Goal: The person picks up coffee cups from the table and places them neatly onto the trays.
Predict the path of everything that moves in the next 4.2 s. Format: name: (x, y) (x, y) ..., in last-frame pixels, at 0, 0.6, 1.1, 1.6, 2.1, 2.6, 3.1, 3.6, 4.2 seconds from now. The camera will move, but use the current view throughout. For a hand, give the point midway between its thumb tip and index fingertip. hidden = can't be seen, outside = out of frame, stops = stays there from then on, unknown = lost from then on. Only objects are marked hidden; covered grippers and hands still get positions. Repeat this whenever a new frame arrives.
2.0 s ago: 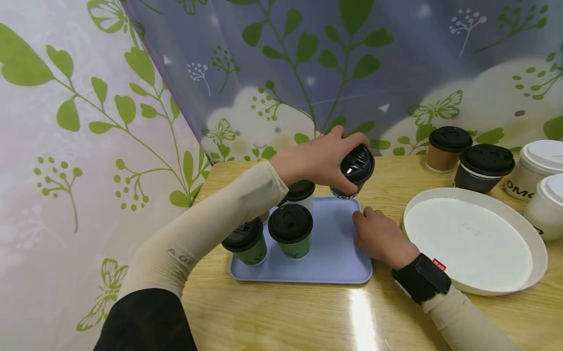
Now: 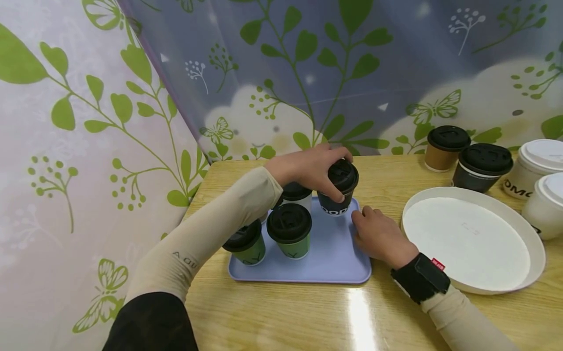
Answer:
left hand: (345, 180) (345, 185) (345, 189) (346, 186) (344, 185) (343, 185) (346, 187) (348, 185) (393, 156)

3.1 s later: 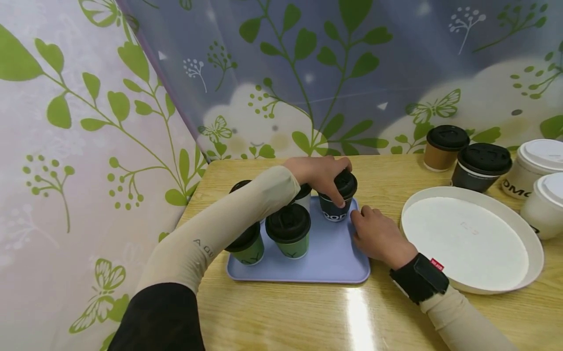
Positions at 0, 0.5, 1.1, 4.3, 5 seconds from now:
black coffee cup with white lettering: (337, 195) (338, 195) (342, 183) stops
brown coffee cup with black lid: (444, 148) (444, 148) (444, 148) (440, 158) (438, 167)
left hand: (345, 186) (348, 184) (392, 156) (443, 152) (444, 157)

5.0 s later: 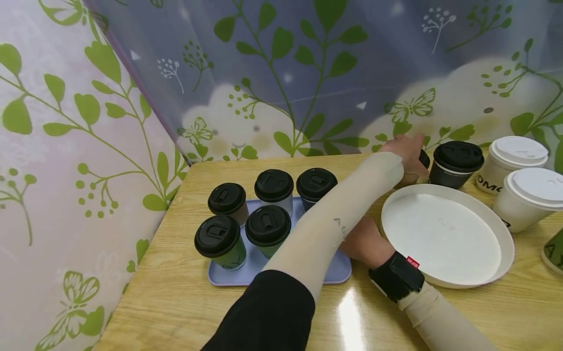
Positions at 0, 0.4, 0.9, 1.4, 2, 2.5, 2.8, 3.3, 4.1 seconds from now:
brown coffee cup with black lid: (415, 166) (423, 159) (425, 160) (420, 170) (393, 176) (352, 177) (340, 189) (326, 199) (320, 219)
left hand: (421, 155) (436, 149) (443, 152) (441, 163) (407, 168) (363, 171) (350, 181) (339, 191) (331, 211)

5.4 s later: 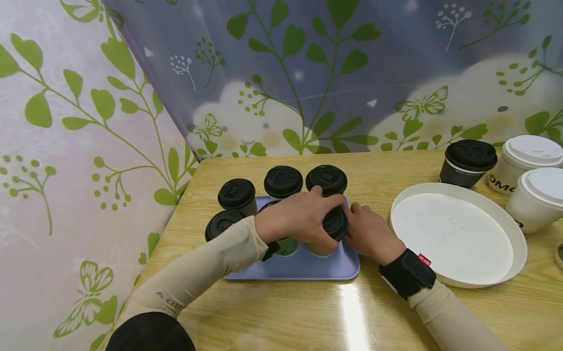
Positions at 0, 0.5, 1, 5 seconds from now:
left hand: (338, 224) (339, 225) (338, 229) (392, 217)

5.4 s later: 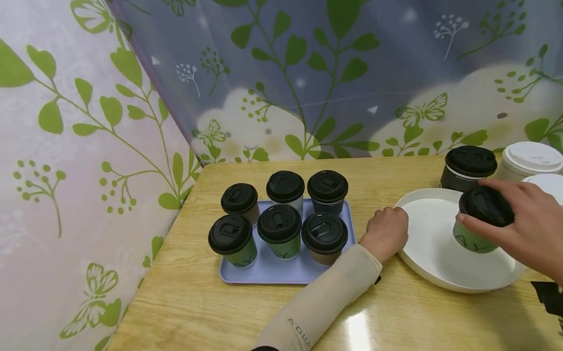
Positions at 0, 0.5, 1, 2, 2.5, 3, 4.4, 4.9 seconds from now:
green coffee cup with black lid: (482, 220) (466, 209) (457, 198) (446, 193) (447, 193) (414, 191) stops
black coffee cup with white stripe and lettering: (467, 169) (467, 169) (467, 169) (467, 169) (467, 169) (467, 169) (474, 152) hidden
left hand: (394, 221) (394, 221) (394, 221) (394, 222) (394, 221) (395, 231) (406, 259) (407, 263)
right hand: (461, 196) (447, 187) (438, 180) (430, 174) (434, 159) (454, 146) (485, 131) unknown

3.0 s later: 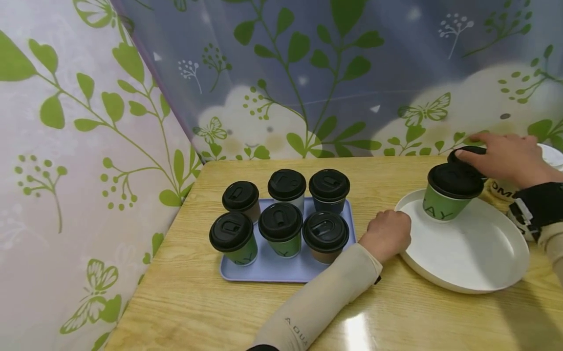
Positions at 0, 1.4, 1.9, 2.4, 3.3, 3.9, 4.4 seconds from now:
black coffee cup with white stripe and lettering: (466, 158) (479, 151) hidden hidden (424, 231) (403, 219) (398, 216)
left hand: (397, 231) (407, 259) (408, 263) (409, 263) (413, 265) (417, 259) (414, 264)
right hand: (456, 146) (488, 131) unknown

